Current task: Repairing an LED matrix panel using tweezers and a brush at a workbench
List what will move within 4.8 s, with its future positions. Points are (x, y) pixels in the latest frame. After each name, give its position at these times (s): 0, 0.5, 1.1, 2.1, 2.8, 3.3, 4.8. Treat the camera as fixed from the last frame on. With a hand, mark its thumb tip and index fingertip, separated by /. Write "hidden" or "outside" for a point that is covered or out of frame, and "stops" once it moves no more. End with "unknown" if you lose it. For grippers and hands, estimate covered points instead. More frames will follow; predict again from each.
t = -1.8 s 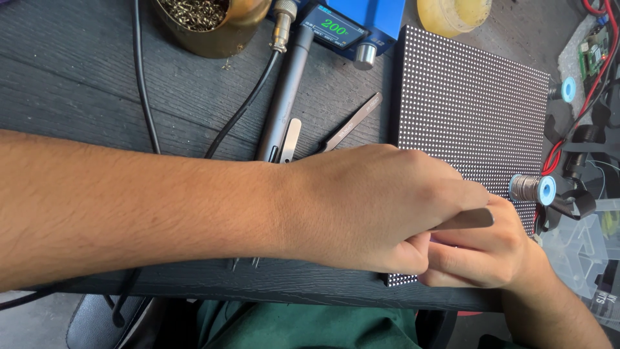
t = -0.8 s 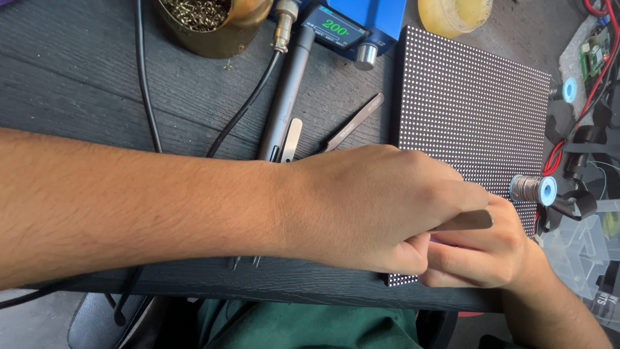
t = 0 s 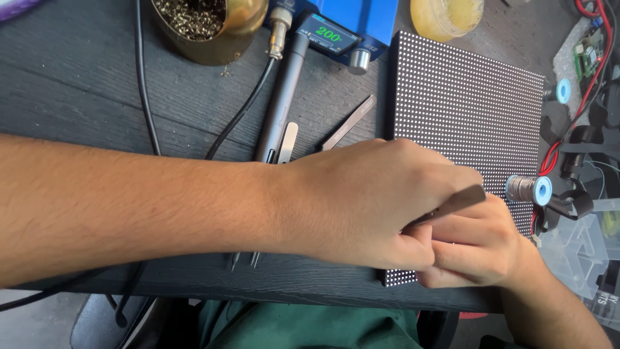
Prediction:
silver curved tweezers with holes: (441, 210) hidden hidden (323, 210) stops
purple and white toothbrush: hidden outside outside outside (414, 210) (420, 213) (436, 210)
left hand: (421, 232)/(427, 220) (530, 305)/(550, 305) (397, 248)/(470, 164) unknown
right hand: (425, 253)/(426, 251) (458, 270)/(465, 252) (468, 280)/(494, 260) (517, 278)/(530, 254) (506, 278)/(523, 247) (501, 275)/(520, 246) (497, 271)/(516, 243)

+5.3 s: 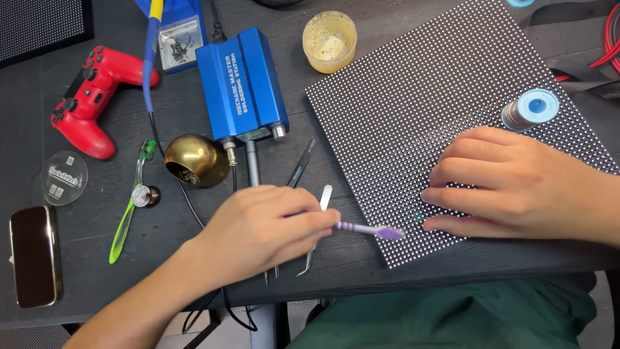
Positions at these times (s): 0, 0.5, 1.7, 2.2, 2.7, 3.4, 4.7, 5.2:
dark curved tweezers: (300, 166) (300, 166) (300, 166) (300, 166) (300, 166) (292, 204) hidden hidden
purple and white toothbrush: (339, 226) (320, 253) (292, 254) (111, 181) (183, 203) stops
left hand: (325, 232)/(331, 223) (312, 245)/(319, 245) (273, 247)/(280, 246) (105, 185)/(94, 187) (210, 196)/(208, 182) (302, 216)/(307, 203) (388, 231)/(419, 192) (380, 238)/(435, 208)
right hand: (426, 227)/(434, 198) (424, 227)/(432, 197) (417, 232)/(422, 200) (424, 231)/(419, 200) (412, 237)/(410, 207) (417, 262)/(413, 209) (423, 279)/(385, 188) (421, 269)/(383, 189)

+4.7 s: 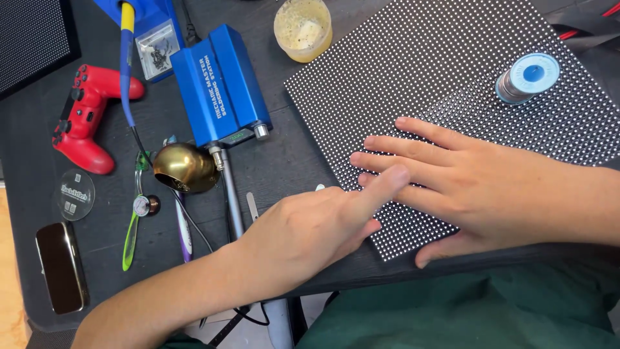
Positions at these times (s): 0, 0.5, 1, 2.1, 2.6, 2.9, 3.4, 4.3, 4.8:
left hand: (372, 224)/(392, 184) (368, 230)/(416, 198) (379, 220)/(408, 213) (352, 217)/(345, 190) (371, 217)/(375, 192) (364, 224)/(371, 207) (348, 224)/(339, 207) (354, 230)/(351, 227) (352, 224)/(340, 198)
right hand: (416, 270)/(365, 180) (413, 260)/(364, 180) (414, 255)/(361, 185) (407, 259)/(356, 180) stops

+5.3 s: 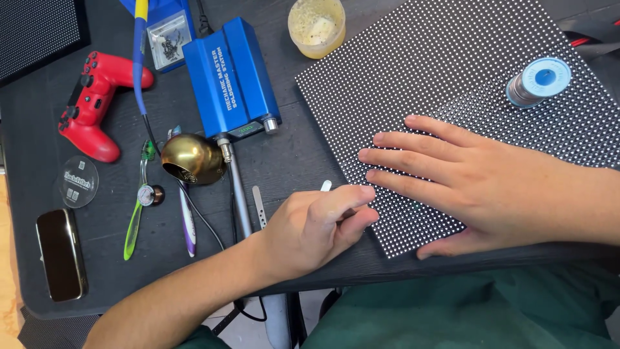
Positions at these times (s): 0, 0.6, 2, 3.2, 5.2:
dark curved tweezers: (347, 214) (358, 210) (331, 223) hidden (298, 183)
left hand: (368, 220)/(356, 190) (376, 214)/(367, 190) (361, 216)/(353, 220) (302, 213)/(275, 207) (313, 207)/(309, 187)
right hand: (417, 256)/(368, 175) (419, 257)/(371, 176) (415, 256)/(366, 175) (396, 258)/(367, 180) (474, 315)/(469, 290)

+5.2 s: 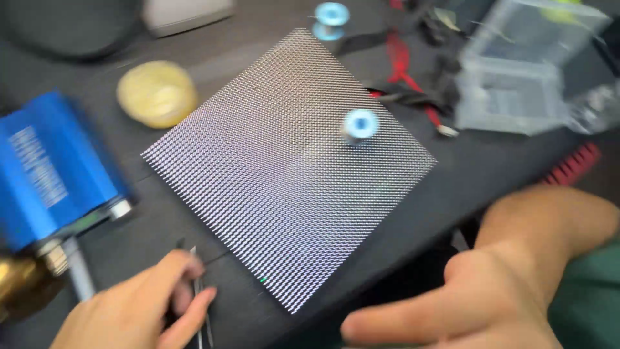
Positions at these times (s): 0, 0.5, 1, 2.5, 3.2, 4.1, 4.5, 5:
dark curved tweezers: (178, 281) hidden hidden outside outside outside outside outside
yellow plastic flux cup: (157, 94) (157, 94) (157, 94) (248, 280) (255, 296) stops
left hand: (205, 302)/(194, 281) (214, 291)/(198, 292) (187, 311)/(185, 278) outside outside (207, 346)/(206, 348) outside (211, 345)/(205, 346)

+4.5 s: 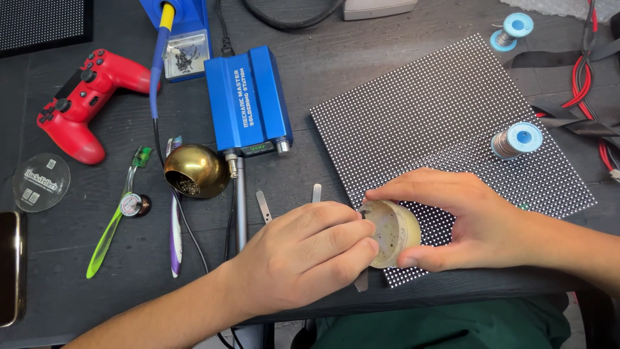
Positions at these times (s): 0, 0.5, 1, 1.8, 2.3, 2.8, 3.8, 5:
dark curved tweezers: (362, 252) (363, 250) (322, 230) (339, 227) (338, 227) (335, 227) (339, 226) (343, 260)
yellow plastic flux cup: (391, 234) (391, 235) (391, 223) (404, 133) (398, 135) stops
left hand: (363, 248)/(367, 246) (367, 246)/(368, 242) (335, 231)/(334, 224) (337, 238)/(348, 232) (337, 239)/(345, 234) (332, 239)/(340, 233) (337, 238)/(342, 232) (337, 251)/(348, 253)
right hand: (400, 267)/(371, 196) (401, 267)/(371, 199) (406, 261)/(384, 185) (408, 164)/(423, 114) (420, 346)/(435, 303) outside/(426, 306) (414, 317)/(440, 277) (413, 311)/(435, 275)

